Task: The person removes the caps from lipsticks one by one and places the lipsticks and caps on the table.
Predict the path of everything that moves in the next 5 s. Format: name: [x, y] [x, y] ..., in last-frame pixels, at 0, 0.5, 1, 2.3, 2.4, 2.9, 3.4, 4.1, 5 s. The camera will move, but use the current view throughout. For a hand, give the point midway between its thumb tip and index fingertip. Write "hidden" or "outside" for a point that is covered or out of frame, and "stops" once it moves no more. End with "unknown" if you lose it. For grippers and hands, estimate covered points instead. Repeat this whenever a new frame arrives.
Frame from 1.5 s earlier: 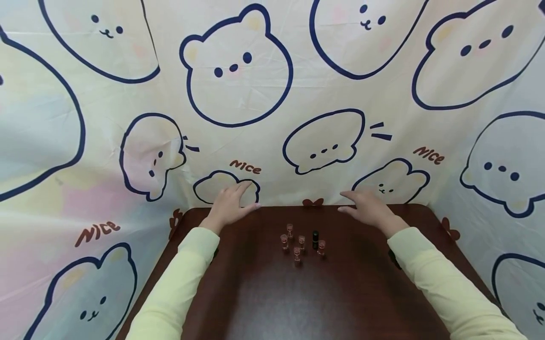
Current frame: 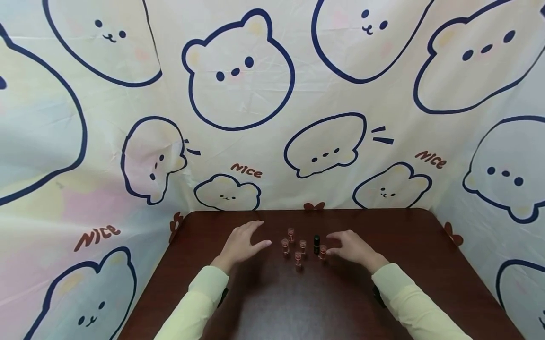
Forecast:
rose-gold lipstick: [323, 255] [323, 255] [323, 255] [321, 247] [319, 246] [309, 240] [305, 228] [302, 218] [298, 216]
clear pink lipstick cap: [324, 248] [324, 248] [324, 248] [325, 242] [324, 240] [317, 234] [314, 225] [313, 215] [310, 214]
left hand: [262, 232] [265, 241] [267, 248] [272, 248] [273, 247] [278, 239] [280, 233] [283, 222] [289, 217]
right hand: [321, 245] [317, 251] [316, 253] [316, 247] [316, 245] [312, 234] [311, 224] [311, 215] [307, 213]

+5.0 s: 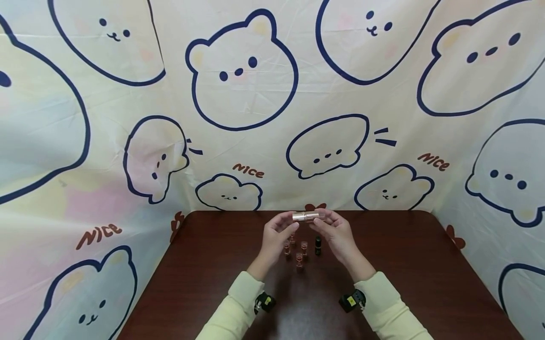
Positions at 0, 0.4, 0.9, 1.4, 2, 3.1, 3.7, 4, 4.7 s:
rose-gold lipstick: [300, 217] [298, 217] [297, 217] [296, 218] [297, 219] [284, 219] [279, 221] [277, 221] [265, 223]
clear pink lipstick cap: [312, 215] [310, 216] [309, 216] [308, 218] [308, 219] [326, 218] [348, 216] [359, 216] [378, 219]
left hand: [291, 218] [292, 218] [291, 218] [291, 220] [291, 220] [275, 221] [268, 222] [267, 220] [257, 223]
right hand: [309, 214] [307, 215] [306, 216] [305, 217] [305, 217] [322, 216] [344, 214] [356, 215] [375, 218]

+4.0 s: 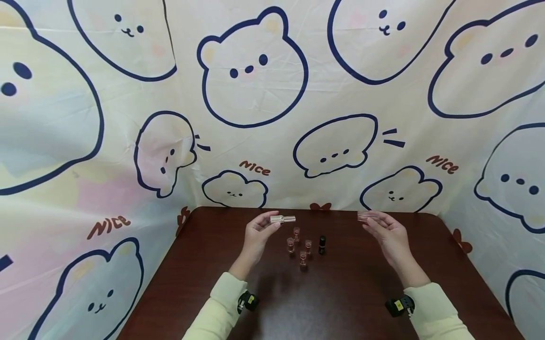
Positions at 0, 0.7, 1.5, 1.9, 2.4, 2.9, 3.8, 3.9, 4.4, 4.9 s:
rose-gold lipstick: [283, 219] [271, 221] [251, 225] [236, 224] [222, 224] [213, 227] [201, 239] [201, 240] [198, 243] [193, 251]
clear pink lipstick cap: [365, 216] [385, 220] [397, 226] [405, 227] [406, 233] [412, 242] [418, 253] [419, 253] stops
left hand: [273, 218] [263, 220] [244, 226] [229, 228] [217, 229] [208, 228] [199, 242] [198, 243] [195, 247] [190, 253]
right hand: [363, 215] [382, 219] [396, 224] [403, 226] [405, 232] [410, 241] [414, 254] [413, 255] stops

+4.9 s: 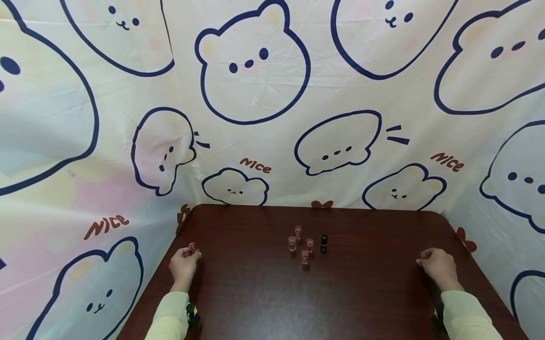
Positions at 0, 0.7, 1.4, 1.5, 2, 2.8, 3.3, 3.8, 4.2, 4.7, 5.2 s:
black lipstick cap: [324, 239] [324, 239] [324, 239] [324, 239] [324, 239] [324, 239] [324, 239] [325, 239] [326, 238] [328, 234] [332, 228]
right hand: [415, 258] [415, 259] [417, 248] [414, 244] [376, 230] [331, 236] [320, 239] [317, 240] [318, 240] [321, 237] [325, 230]

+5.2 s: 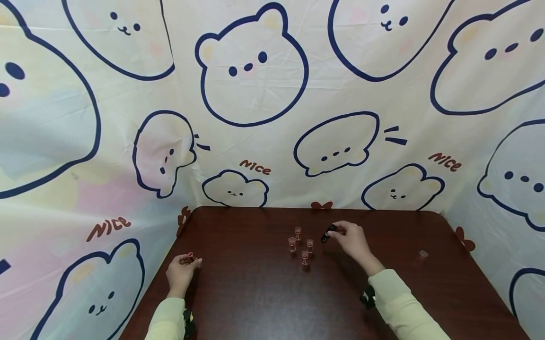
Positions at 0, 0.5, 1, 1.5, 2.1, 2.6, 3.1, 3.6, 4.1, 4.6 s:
black lipstick with pink-gold tube: [325, 238] [326, 227] [325, 218] [326, 211] [323, 207] [321, 205] [319, 204] [315, 205] [311, 208] [309, 210]
black lipstick cap: [331, 229] [336, 220] [338, 212] [341, 208] [340, 205] [339, 203] [336, 203] [332, 204] [328, 206] [326, 207]
left hand: [188, 259] [187, 249] [197, 236] [219, 227] [242, 217] [260, 212] [279, 210] [294, 209] [300, 208] [303, 209]
right hand: [324, 230] [329, 221] [332, 212] [335, 207] [332, 205] [332, 203] [330, 203] [326, 203] [323, 205] [319, 207]

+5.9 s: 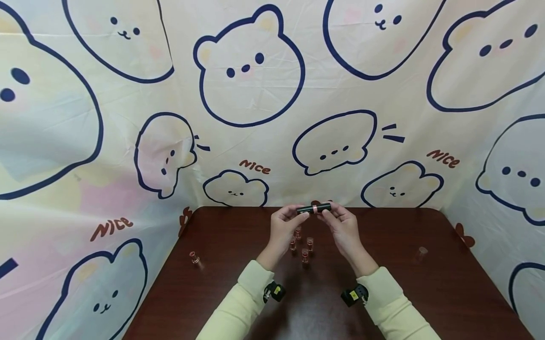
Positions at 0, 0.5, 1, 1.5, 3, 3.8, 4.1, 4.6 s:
black lipstick with pink-gold tube: [306, 210] [305, 211] [302, 211] [298, 210] [271, 215] [251, 223] [245, 228] [234, 233]
black lipstick cap: [324, 208] [323, 209] [326, 208] [331, 207] [375, 215] [393, 224] [395, 228] [398, 236]
left hand: [301, 210] [299, 211] [296, 211] [290, 211] [264, 212] [248, 223] [241, 226] [232, 231]
right hand: [317, 207] [316, 207] [318, 208] [324, 207] [368, 214] [387, 224] [389, 229] [391, 236]

